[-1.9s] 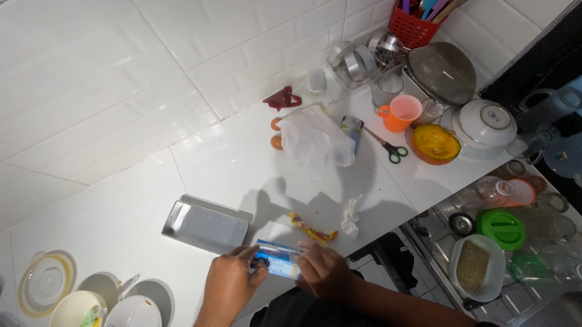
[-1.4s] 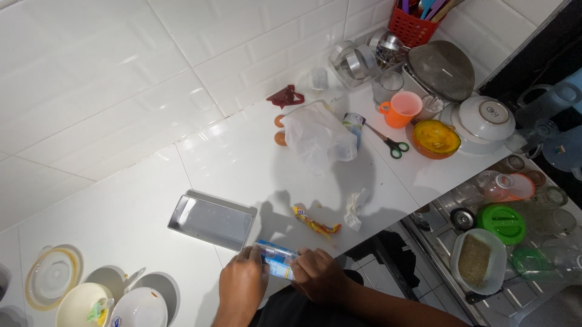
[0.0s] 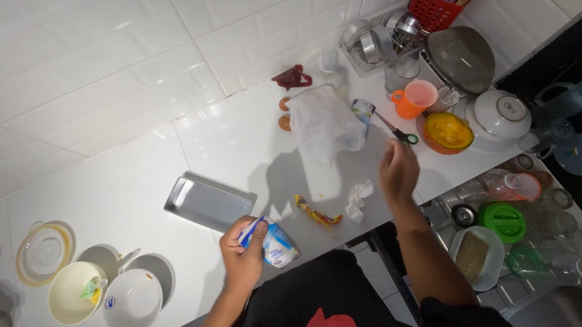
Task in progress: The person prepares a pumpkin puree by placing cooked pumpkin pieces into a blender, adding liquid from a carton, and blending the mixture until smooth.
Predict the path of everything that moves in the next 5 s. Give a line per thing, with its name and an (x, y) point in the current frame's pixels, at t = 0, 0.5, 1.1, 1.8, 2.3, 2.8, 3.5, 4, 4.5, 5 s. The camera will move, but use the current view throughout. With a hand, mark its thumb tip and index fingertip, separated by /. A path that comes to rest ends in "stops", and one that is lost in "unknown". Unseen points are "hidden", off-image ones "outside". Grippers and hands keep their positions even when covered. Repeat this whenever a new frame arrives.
blue and white milk carton: (273, 243) (271, 229) (293, 226) (328, 233) (359, 217) outside outside outside outside outside
black and green scissors: (397, 131) (400, 138) (398, 189) (366, 228) (421, 180) hidden hidden hidden hidden hidden
left hand: (264, 223)/(267, 227) (261, 210)/(261, 214) (289, 199)/(290, 204) (340, 207)/(341, 211) (370, 205)/(374, 203) outside outside outside outside outside
right hand: (389, 144)/(388, 140) (401, 154)/(409, 147) (400, 206)/(402, 193) (362, 261)/(364, 221) (410, 198)/(421, 199) (309, 217)/(311, 201) outside outside outside outside

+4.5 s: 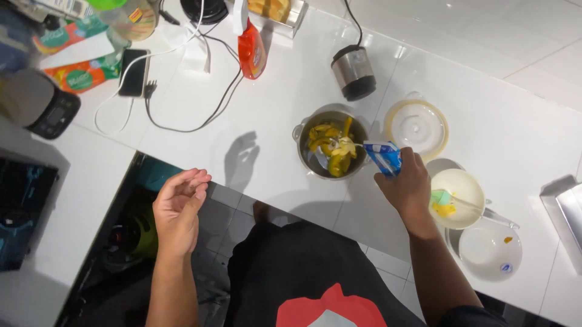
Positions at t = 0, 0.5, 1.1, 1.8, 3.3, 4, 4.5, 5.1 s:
blue and white milk carton: (385, 158) (374, 162) (373, 172) (395, 162) (502, 116) stops
clear lid with yellow rim: (416, 130) (416, 130) (416, 130) (416, 130) (390, 109) (334, 141) stops
left hand: (205, 191)/(194, 172) (188, 134)/(187, 112) (195, 123)/(197, 102) (223, 138)/(222, 119) (270, 145)/(273, 131) (296, 118)/(295, 115) (293, 127)/(294, 125) (294, 131)/(294, 130)
right hand: (380, 176)/(398, 155) (368, 182)/(387, 164) (359, 189)/(384, 174) (377, 167)/(399, 149) (391, 134)/(410, 142) (324, 172)/(327, 165) (370, 151)/(371, 149) (370, 142)/(362, 144)

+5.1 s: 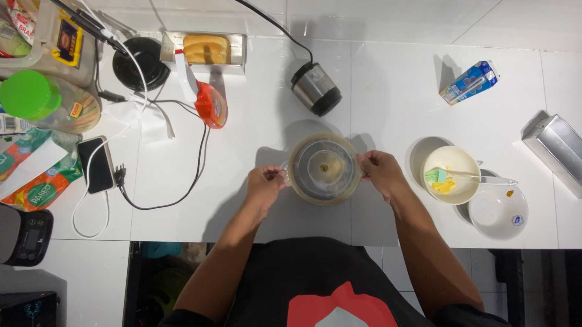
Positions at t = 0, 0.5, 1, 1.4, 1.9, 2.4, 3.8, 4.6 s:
clear lid with yellow rim: (324, 169) (327, 167) (320, 169) (320, 169) (320, 169) (320, 169) (274, 106) (273, 103)
steel chopper bowl with pumpkin: (324, 170) (324, 170) (324, 170) (324, 170) (324, 170) (324, 170) (277, 111) (273, 108)
steel and black chopper motor: (316, 89) (316, 89) (311, 83) (333, 67) (338, 155) (316, 155) (286, 96) (287, 93)
left hand: (284, 172)/(283, 170) (292, 181)/(286, 176) (288, 174)/(285, 175) (287, 173)/(285, 176) (289, 178)/(287, 178) (281, 165)/(278, 166) (246, 110)/(248, 116) (250, 105)/(248, 106)
right hand: (361, 159)/(354, 163) (360, 149)/(357, 154) (298, 105)/(328, 62) (330, 87)/(341, 48) (332, 179)/(324, 131) (298, 182)/(313, 139) (230, 54)/(256, 71) (230, 53)/(252, 57)

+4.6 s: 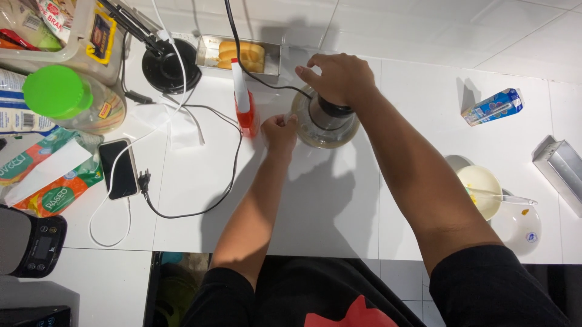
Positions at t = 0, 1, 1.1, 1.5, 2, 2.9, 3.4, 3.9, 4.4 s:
steel and black chopper motor: (330, 107) (329, 111) (329, 111) (331, 112) (330, 112) (327, 108) (328, 102) (326, 104) (331, 89)
left hand: (295, 117)/(291, 118) (293, 120)/(291, 121) (293, 121)/(291, 120) (293, 119)/(291, 119) (294, 119)/(291, 120) (292, 118)/(290, 120) (291, 118)/(288, 121) (291, 119)/(285, 120) (282, 118)/(286, 125)
right hand: (298, 68)/(311, 71) (294, 76)/(314, 73) (294, 75)/(313, 74) (297, 81)/(309, 73) (296, 80)/(311, 73) (297, 78)/(308, 66) (302, 100)/(311, 54) (316, 121)/(324, 78) (328, 101)/(327, 58)

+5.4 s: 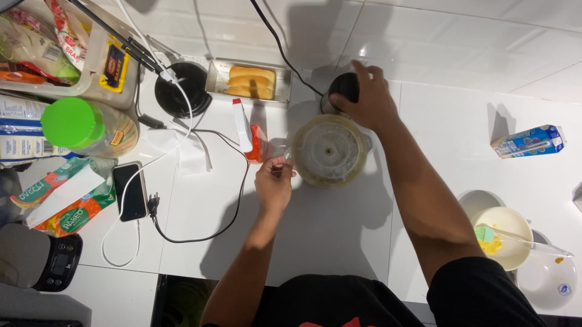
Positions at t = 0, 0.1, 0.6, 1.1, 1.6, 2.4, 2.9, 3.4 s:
clear lid with yellow rim: (329, 151) (329, 151) (343, 138) (402, 110) (357, 234) (348, 244) stops
steel chopper bowl with pumpkin: (329, 154) (329, 154) (329, 154) (329, 154) (329, 154) (317, 170) (304, 203) (303, 190)
left hand: (287, 166)/(288, 162) (286, 165)/(286, 162) (293, 154)/(293, 149) (320, 149)/(307, 125) (319, 247)/(313, 229) (284, 189)/(282, 183) (265, 235)/(260, 222) (265, 308)/(242, 292)
right hand: (338, 104)/(353, 74) (361, 121)/(367, 123) (389, 125)/(387, 121) (474, 123)/(483, 114) (400, 261)/(403, 258) (370, 178)/(371, 173) (341, 190)/(337, 185) (506, 295)/(544, 301)

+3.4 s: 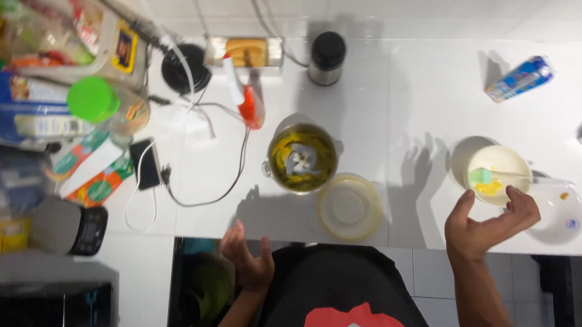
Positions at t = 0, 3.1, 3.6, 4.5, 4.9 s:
purple spatula: hidden outside outside (293, 176) (274, 149)
right hand: (477, 193)/(509, 189) outside outside (306, 164)/(316, 163) (285, 150)/(293, 150)

